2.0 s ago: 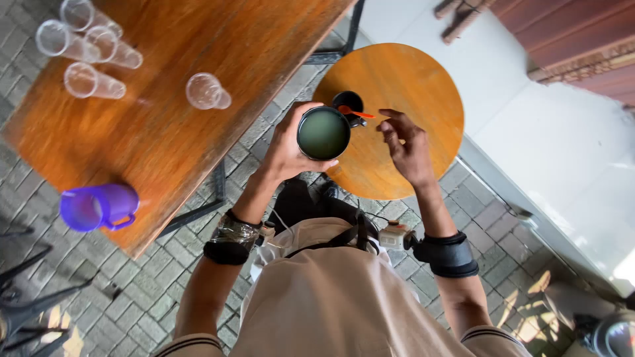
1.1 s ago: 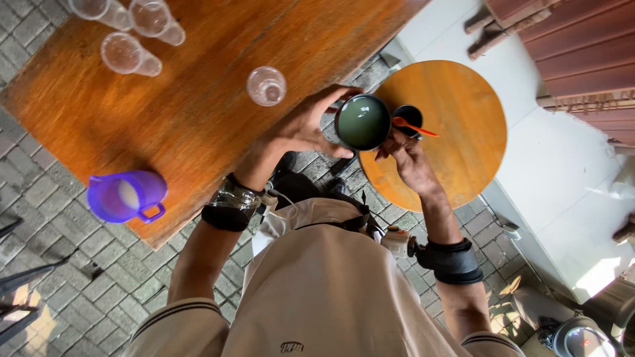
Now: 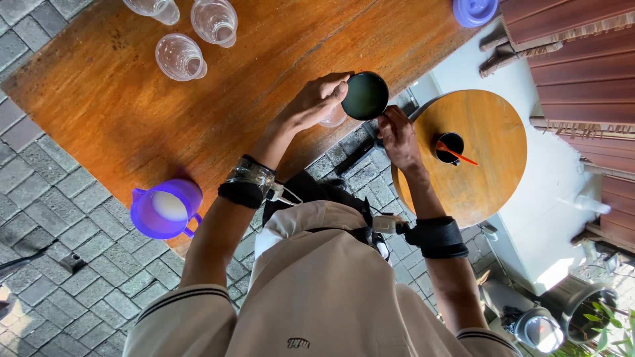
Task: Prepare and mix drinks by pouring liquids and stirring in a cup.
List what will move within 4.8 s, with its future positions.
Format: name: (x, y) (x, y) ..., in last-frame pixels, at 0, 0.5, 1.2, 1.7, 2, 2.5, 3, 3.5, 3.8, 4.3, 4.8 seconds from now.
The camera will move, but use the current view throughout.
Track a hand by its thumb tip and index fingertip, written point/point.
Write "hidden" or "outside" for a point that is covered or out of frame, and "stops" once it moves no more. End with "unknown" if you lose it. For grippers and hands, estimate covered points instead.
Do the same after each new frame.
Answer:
black mug: (364, 96) (363, 94) (365, 92) (371, 83) (372, 80) (371, 85) (362, 96) (354, 101) (355, 96) (376, 89) (343, 71)
left hand: (348, 83)/(350, 72) (345, 84)/(350, 71) (350, 87)/(351, 68) (350, 84)/(354, 58) (348, 84)/(353, 57) (350, 86)/(357, 59) (340, 86)/(347, 81) (346, 89)/(344, 81) (341, 101)/(333, 78) (268, 146)/(266, 133) (255, 145)/(255, 140)
right hand: (381, 116)/(381, 118) (380, 116)/(380, 116) (383, 115)/(385, 112) (388, 109)/(387, 102) (391, 107)/(389, 102) (389, 111)/(388, 105) (376, 126)/(377, 121) (367, 126)/(369, 119) (373, 114)/(368, 115) (385, 108)/(382, 109) (376, 98)/(384, 92)

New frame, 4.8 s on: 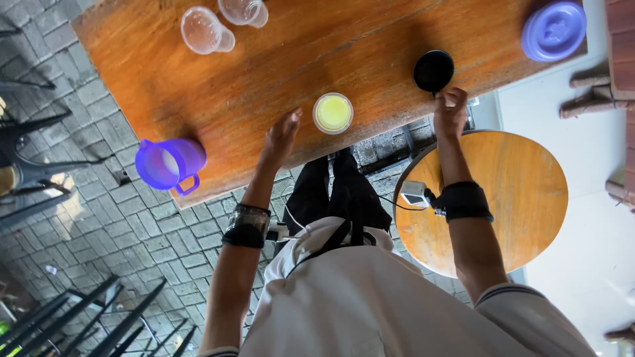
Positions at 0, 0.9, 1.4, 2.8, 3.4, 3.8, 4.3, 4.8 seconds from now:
purple plastic pitcher: (170, 164) (170, 164) (170, 164) (170, 164) (72, 150) (109, 141) (249, 139) (469, 243)
clear plastic cup: (333, 113) (298, 109) (270, 115) (197, 96) (176, 80) stops
left hand: (296, 115)/(298, 110) (282, 105)/(286, 98) (240, 117)/(251, 107) (145, 112)/(160, 110) (147, 128)/(176, 119) (151, 132)/(174, 127) (223, 114)/(244, 101) (425, 179)/(417, 173)
right hand: (437, 94)/(448, 90) (302, 117)/(310, 93) (279, 120)/(285, 95) (198, 104)/(208, 79) (221, 177)/(224, 164) (212, 167)/(216, 163) (294, 158)/(294, 154) (442, 246)/(435, 237)

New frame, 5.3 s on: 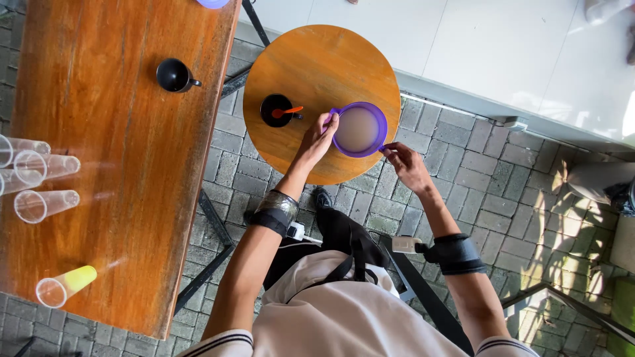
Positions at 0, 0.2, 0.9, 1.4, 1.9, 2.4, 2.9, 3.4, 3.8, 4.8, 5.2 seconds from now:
black mug: (175, 75) (175, 75) (175, 75) (175, 75) (156, 100) (187, 148) (298, 187) (307, 167) (305, 150) stops
black mug: (277, 110) (277, 110) (277, 110) (277, 110) (277, 110) (277, 110) (277, 110) (277, 110) (277, 110) (277, 110) (213, 97)
orange plastic spoon: (287, 111) (287, 111) (287, 111) (287, 111) (287, 111) (287, 111) (287, 111) (287, 111) (287, 111) (287, 111) (228, 96)
purple plastic pitcher: (358, 130) (353, 123) (358, 114) stops
left hand: (336, 115)/(332, 114) (334, 109)/(329, 109) (260, 132)/(268, 125) (111, 144)/(130, 137) (101, 106)/(124, 103) (113, 148)/(141, 140) (269, 198)/(274, 186) (291, 195)/(290, 180) (274, 188)/(274, 174) (225, 127)/(208, 87) (231, 125)/(216, 77)
right hand: (386, 150)/(383, 148) (383, 140)/(380, 138) (389, 129)/(384, 123) (190, 143)/(193, 136) (136, 99)/(159, 90) (160, 156)/(178, 137) (292, 225)/(302, 204) (316, 216)/(323, 194) (332, 212)/(338, 192) (253, 119)/(269, 100) (242, 110)/(260, 92)

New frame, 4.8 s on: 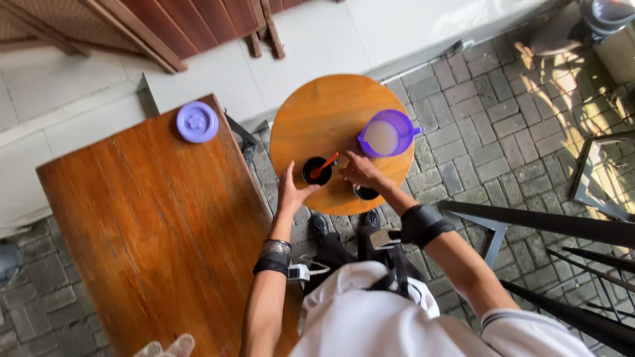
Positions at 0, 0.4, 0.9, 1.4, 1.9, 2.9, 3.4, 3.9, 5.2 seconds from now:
black mug: (316, 171) (314, 164) (311, 163) (308, 165) (308, 170) (300, 170) (323, 167) (318, 162) (330, 152)
orange plastic spoon: (324, 165) (321, 157) (316, 164) (314, 164) (311, 170) (308, 168) (383, 172) (390, 168) (382, 164)
left hand: (318, 187)/(291, 162) (322, 183)/(294, 150) (320, 183)/(300, 147) (315, 179)/(301, 150) (322, 189)/(302, 153) (317, 191)/(298, 154) (334, 185)/(317, 153) (329, 178)/(304, 148) (311, 172)/(299, 160)
right hand: (340, 168)/(343, 147) (328, 165)/(333, 144) (327, 162)/(327, 159) (336, 168)/(332, 161) (338, 171)/(336, 164) (342, 161)/(339, 163) (422, 175)/(418, 174) (424, 172)/(420, 169) (421, 168)/(418, 165)

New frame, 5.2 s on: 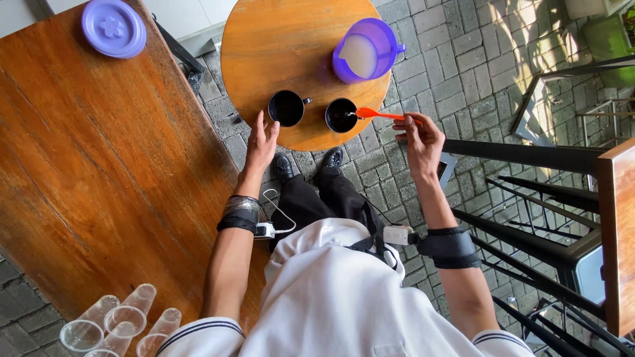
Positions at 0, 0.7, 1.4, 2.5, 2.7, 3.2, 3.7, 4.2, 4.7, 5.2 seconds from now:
orange plastic spoon: (385, 115) (293, 111) (351, 76) stops
purple plastic pitcher: (365, 52) (365, 52) (365, 52) (397, 101) (411, 112) (420, 114) (424, 117) (430, 121) (434, 119) (442, 118)
left hand: (277, 123)/(261, 110) (279, 130)/(265, 112) (270, 130)/(262, 117) (358, 143)/(353, 114) (383, 151)/(386, 119) (385, 156)/(396, 123) (384, 160)/(396, 126) (386, 162)/(404, 125) (388, 160)/(405, 121) (391, 159)/(410, 120)
right hand: (408, 117)/(404, 114) (325, 111)/(321, 108) (425, 62)/(426, 63) (423, 99)/(431, 112) (435, 110)/(443, 122) (441, 110)/(453, 124) (446, 112)/(456, 124) (452, 115)/(461, 130) (456, 114)/(465, 130) (464, 113)/(473, 131)

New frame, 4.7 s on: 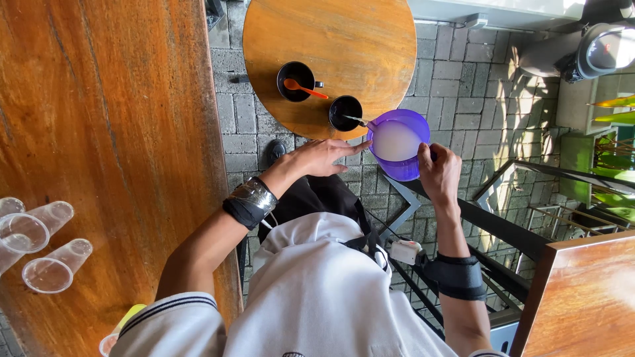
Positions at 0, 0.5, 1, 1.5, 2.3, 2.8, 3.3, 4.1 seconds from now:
purple plastic pitcher: (399, 144) (406, 144) (409, 145) (412, 144) (418, 143) (419, 142) (377, 125) (342, 41)
left hand: (346, 173)/(371, 138) (349, 173)/(376, 138) (350, 174)/(378, 138) (353, 175)/(375, 143) (354, 177)/(383, 140) (356, 177)/(383, 139) (330, 167)/(353, 131) (329, 81)/(314, 42)
right hand: (423, 144)/(428, 161) (430, 145)/(435, 165) (435, 144)/(436, 163) (441, 143)/(442, 164) (448, 143)/(450, 166) (450, 141)/(452, 163) (405, 128)/(410, 142) (363, 57)/(359, 66)

